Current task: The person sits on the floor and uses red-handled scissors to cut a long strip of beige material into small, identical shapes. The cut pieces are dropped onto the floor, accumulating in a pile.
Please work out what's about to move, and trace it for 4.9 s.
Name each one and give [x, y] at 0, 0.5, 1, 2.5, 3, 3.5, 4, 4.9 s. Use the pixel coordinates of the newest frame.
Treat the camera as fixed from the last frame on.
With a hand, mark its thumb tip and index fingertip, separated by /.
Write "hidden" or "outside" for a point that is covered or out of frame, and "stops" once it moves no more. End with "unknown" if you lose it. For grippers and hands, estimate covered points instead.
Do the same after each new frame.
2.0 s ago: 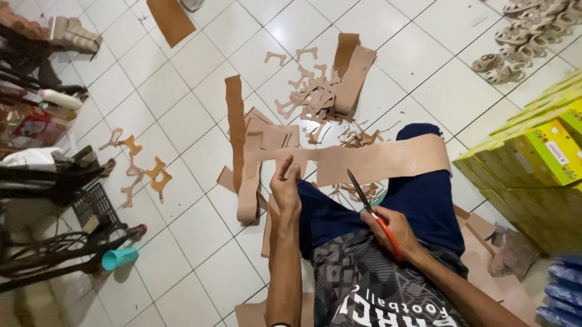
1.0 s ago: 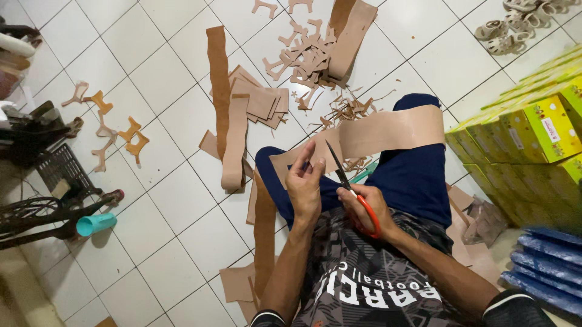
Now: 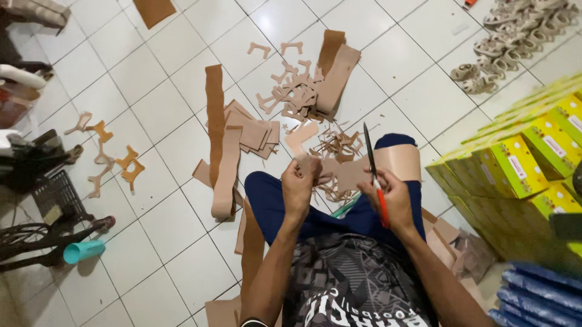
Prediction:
red-handled scissors: [376, 180] [361, 198] [369, 200] [362, 210] [368, 206] [368, 208] [365, 214] [364, 214]
beige U-shaped cutout: [301, 145] [301, 138] [309, 131] [338, 153] [349, 172] [343, 167] [340, 162] [346, 170]
left hand: [319, 162]/[319, 160] [327, 155]/[322, 148] [316, 153]/[304, 138] [328, 160]/[328, 147] [339, 175]/[340, 163] [337, 179]/[337, 171] [335, 174]/[331, 150] [345, 182]/[335, 156]
right hand: [361, 183]/[364, 170] [353, 197]/[343, 199] [357, 200]/[356, 207] [350, 210]/[350, 217] [354, 208]/[344, 210] [354, 206]/[345, 214] [352, 212]/[344, 215] [353, 211]/[351, 221]

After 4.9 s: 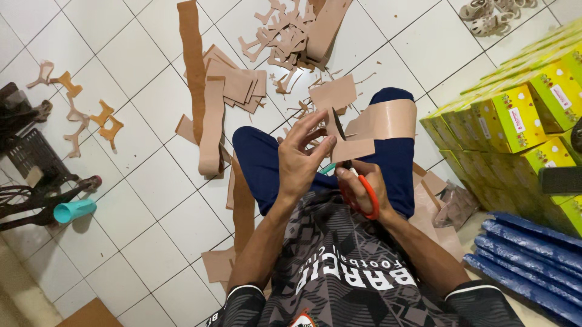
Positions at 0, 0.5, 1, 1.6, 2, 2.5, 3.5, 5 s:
beige U-shaped cutout: [335, 127] [336, 134] [333, 145] [341, 156] [347, 153] [351, 137] [312, 180] [323, 142]
left hand: [333, 140]/[323, 112] [331, 138]/[322, 116] [319, 125]/[311, 99] [320, 138]/[322, 122] [317, 140]/[315, 128] [326, 141]/[315, 121] [306, 143]/[318, 129] [319, 138]/[317, 131]
right hand: [341, 170]/[339, 180] [341, 167]/[331, 157] [344, 176]/[338, 180] [340, 174]/[333, 175] [344, 171]/[335, 178] [339, 168]/[333, 181] [348, 173]/[346, 169] [348, 169]/[340, 176]

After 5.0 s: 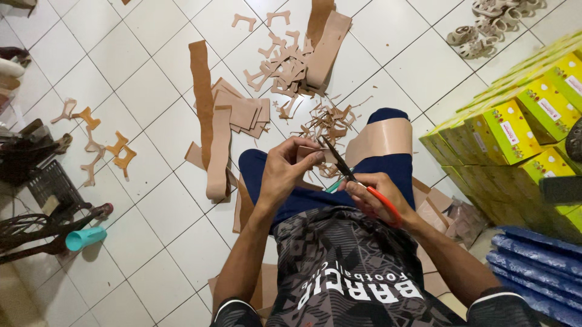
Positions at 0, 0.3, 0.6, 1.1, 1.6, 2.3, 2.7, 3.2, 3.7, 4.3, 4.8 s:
red-handled scissors: [356, 182] [358, 171] [365, 152] [353, 166] [347, 164] [354, 170] [359, 169] [356, 166] [357, 166] [356, 170] [359, 175]
beige U-shaped cutout: [323, 159] [336, 169] [318, 188] [283, 125] [281, 124] [294, 129] [311, 150] [313, 155] [315, 160] [309, 147] [301, 131]
left hand: [319, 156]/[317, 149] [331, 158]/[329, 155] [314, 157]/[328, 154] [309, 127]/[296, 105] [313, 124]/[299, 98] [319, 126]/[311, 109] [332, 145]/[328, 134] [335, 144]/[330, 136] [337, 152]/[332, 141] [330, 150]/[325, 132] [323, 148]/[318, 137]
right hand: [349, 184]/[342, 192] [357, 164]/[342, 177] [347, 162]/[348, 156] [341, 170]/[341, 161] [335, 164]/[327, 157] [341, 170]/[339, 178] [344, 170]/[339, 176] [343, 169]/[338, 177] [343, 168]/[340, 172] [346, 169]/[339, 175] [345, 175]/[336, 175]

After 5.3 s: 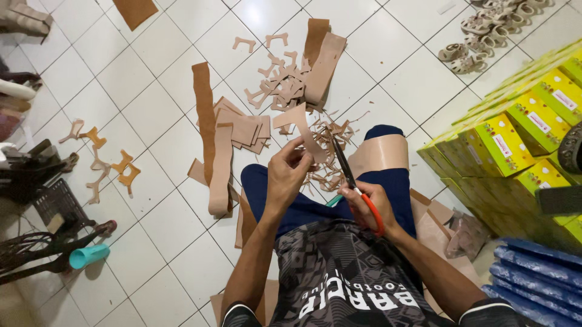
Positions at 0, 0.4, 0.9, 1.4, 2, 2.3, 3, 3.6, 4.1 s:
red-handled scissors: [356, 189] [352, 194] [359, 197] [356, 198] [357, 198] [364, 199] [364, 199] [358, 191] [359, 195]
beige U-shaped cutout: [304, 130] [317, 136] [322, 141] [321, 146] [330, 156] [339, 163] [348, 185] [350, 189] [335, 181]
left hand: [311, 153]/[307, 135] [319, 167]/[313, 139] [325, 170]/[317, 143] [323, 162]/[314, 142] [333, 170]/[322, 149] [342, 175]/[328, 150] [336, 170]/[330, 154] [341, 176]/[335, 158] [334, 176]/[319, 146]
right hand: [345, 189]/[341, 195] [338, 194]/[330, 187] [345, 195]/[345, 207] [344, 199]/[336, 197] [345, 198]/[342, 203] [351, 195]/[350, 205] [343, 194]/[336, 192] [342, 192]/[342, 197] [346, 195]/[341, 196]

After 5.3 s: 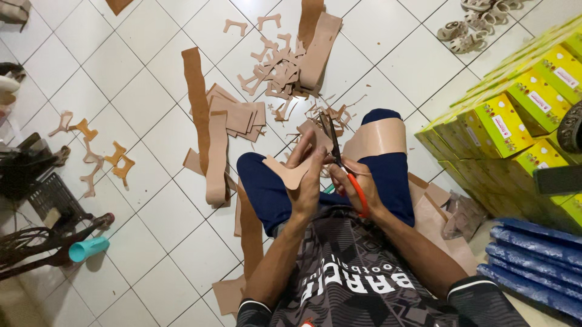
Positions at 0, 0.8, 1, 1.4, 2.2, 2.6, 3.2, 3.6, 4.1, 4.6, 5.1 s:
red-handled scissors: [344, 168] [350, 175] [350, 176] [353, 174] [358, 177] [368, 179] [384, 197] [378, 181] [379, 189] [342, 213] [332, 211]
long beige strip: [377, 138] [377, 138] [377, 138] [377, 138] [377, 138] [377, 138] [378, 141] [348, 129] [349, 131] [336, 157] [345, 167]
beige U-shaped cutout: [299, 166] [296, 158] [296, 158] [298, 159] [316, 161] [277, 157] hidden hidden hidden hidden hidden
left hand: [321, 152]/[308, 131] [320, 152]/[311, 129] [320, 153]/[312, 131] [322, 151]/[322, 136] [333, 152]/[331, 139] [297, 134]/[292, 121] [359, 141]/[357, 145] [316, 118]/[316, 118] [308, 134]/[307, 135] [288, 166]/[288, 161] [306, 178]/[302, 168]
right hand: [333, 166]/[323, 163] [334, 175]/[326, 167] [336, 176]/[329, 172] [340, 178]/[328, 175] [347, 173]/[346, 189] [360, 175]/[354, 186] [379, 192]/[366, 199] [371, 177]/[363, 176] [380, 178]/[361, 186] [339, 204]/[323, 209] [324, 207]/[317, 213]

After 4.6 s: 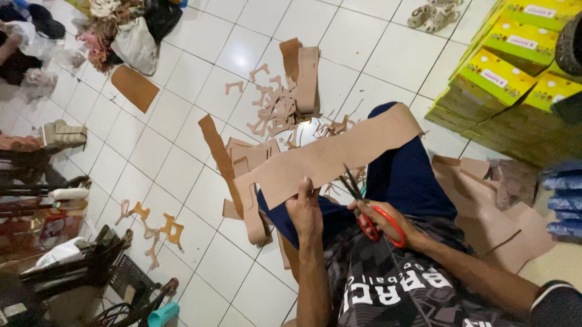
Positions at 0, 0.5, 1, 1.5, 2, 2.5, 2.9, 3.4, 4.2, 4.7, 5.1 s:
red-handled scissors: [369, 209] [359, 210] [362, 211] [349, 198] [364, 197] [369, 194] [373, 194] [373, 192] [378, 197] [380, 206] [375, 197]
long beige strip: [335, 154] [343, 160] [347, 158] [371, 125] stops
beige notched rectangular piece: hidden hidden hidden [288, 169] [319, 157] [350, 142] [350, 145] [360, 149] [349, 147] [343, 155] [346, 149]
left hand: [304, 181]/[303, 177] [324, 186]/[318, 180] [315, 187]/[314, 183] [310, 190]/[305, 186] [319, 175]/[313, 167] [329, 166]/[319, 148] [333, 169]/[323, 151] [332, 171]/[331, 161] [337, 179]/[337, 173] [336, 177]/[326, 165] [341, 177]/[330, 162]
right hand: [362, 201]/[351, 212] [350, 208]/[347, 217] [353, 204]/[354, 221] [344, 196]/[337, 208] [353, 198]/[362, 213] [359, 194]/[355, 200] [361, 195]/[368, 206] [361, 196]/[367, 208] [366, 199]/[368, 211] [367, 207]/[371, 220] [362, 200]/[368, 212]

